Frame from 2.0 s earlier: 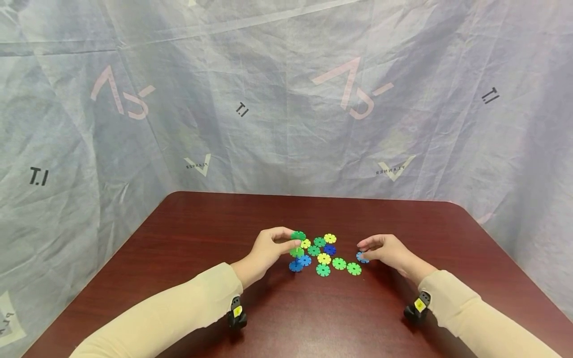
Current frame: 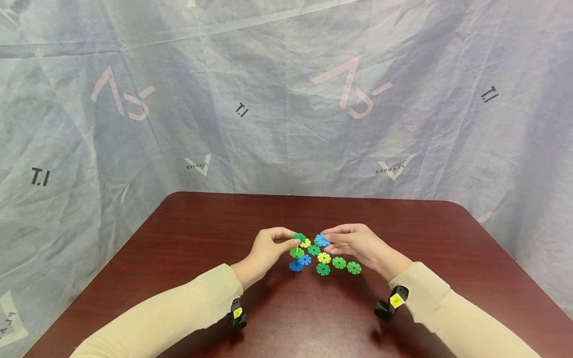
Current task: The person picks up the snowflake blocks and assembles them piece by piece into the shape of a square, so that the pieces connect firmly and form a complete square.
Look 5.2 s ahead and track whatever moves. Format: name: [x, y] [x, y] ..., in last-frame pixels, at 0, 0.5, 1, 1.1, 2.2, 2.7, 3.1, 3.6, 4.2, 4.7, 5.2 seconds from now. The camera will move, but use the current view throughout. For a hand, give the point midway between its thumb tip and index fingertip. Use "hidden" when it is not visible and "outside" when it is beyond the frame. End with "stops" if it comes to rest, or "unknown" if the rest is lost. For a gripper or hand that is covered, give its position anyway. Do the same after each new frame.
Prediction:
light blue snowflake block: [322, 240] [311, 241] stops
dark blue snowflake block: [330, 250] [330, 250] [330, 250] [330, 250] [330, 250] [330, 250] [328, 248] [330, 246] [327, 239] [324, 239] [322, 239]
right hand: [334, 235] [322, 234] [319, 234] [319, 234] [327, 231] [337, 238] [338, 244] [338, 246] [337, 238] [333, 238] [330, 238]

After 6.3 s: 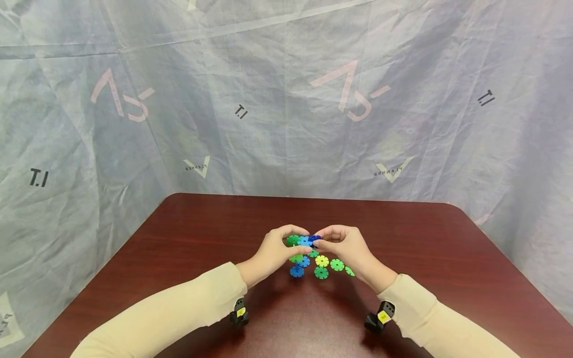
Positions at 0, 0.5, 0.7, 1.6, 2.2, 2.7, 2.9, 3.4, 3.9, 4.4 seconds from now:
light green snowflake block: [337, 265] [337, 265] [337, 265] [337, 265] [337, 265] [339, 261] [338, 256] [331, 246] [327, 244] [326, 243]
right hand: [324, 239] [322, 237] [324, 237] [343, 252] [345, 264] [347, 257] [347, 254] [342, 241] [336, 238] [333, 237]

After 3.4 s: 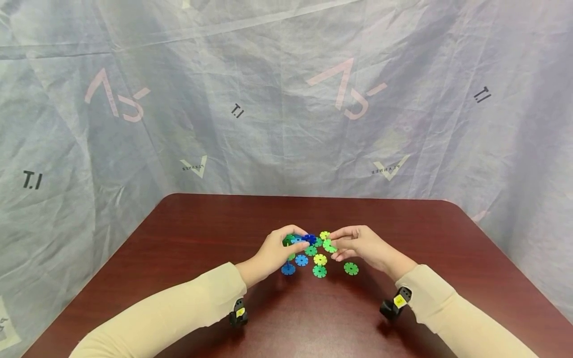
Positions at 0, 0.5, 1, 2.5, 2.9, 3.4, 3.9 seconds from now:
light green snowflake block: [329, 246] [325, 244] [323, 242] [321, 239] stops
right hand: [340, 240] [334, 237] [331, 236] [334, 224] [335, 225] [336, 231] [336, 233]

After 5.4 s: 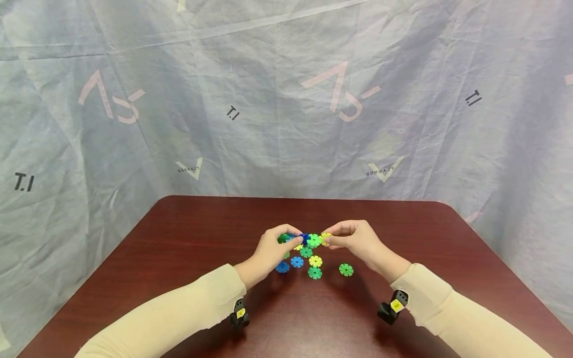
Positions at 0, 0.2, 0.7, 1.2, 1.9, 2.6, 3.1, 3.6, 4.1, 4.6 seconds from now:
multicolored snowflake block assembly: [286, 255] [286, 255] [286, 255] [284, 255] [282, 255] [279, 262] [294, 268] [298, 272] stops
dark blue snowflake block: [305, 239] [305, 239] [304, 238] [304, 238] [292, 234] [279, 236] [285, 255] stops
light green snowflake block: [314, 241] [314, 241] [313, 241] [313, 241] [305, 233] [290, 234] hidden hidden hidden hidden
yellow snowflake block: [325, 239] [326, 238] [323, 237] [323, 236] [314, 229] [297, 230] [288, 238] [286, 242] stops
left hand: [314, 236] [314, 237] [312, 237] [315, 238] [318, 233] [309, 232] [302, 241] stops
right hand: [333, 236] [333, 236] [330, 235] [331, 234] [323, 228] [316, 230] [318, 226] [319, 238] [322, 241] [323, 231]

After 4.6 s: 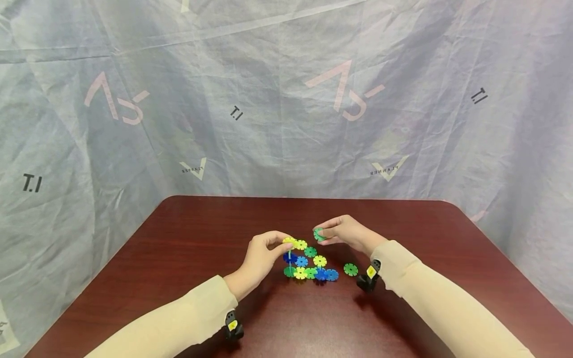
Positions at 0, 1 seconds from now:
green snowflake block: [319, 235] [308, 245]
right hand: [327, 230] [317, 239]

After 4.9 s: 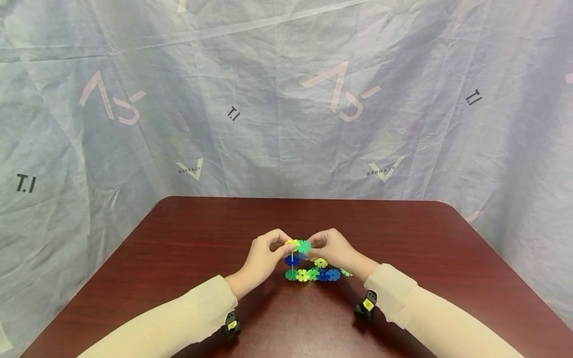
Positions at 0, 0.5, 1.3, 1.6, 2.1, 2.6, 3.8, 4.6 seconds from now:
right hand: [315, 250] [323, 246] [322, 244] [322, 247] [323, 244] [330, 244] [323, 268] [323, 266]

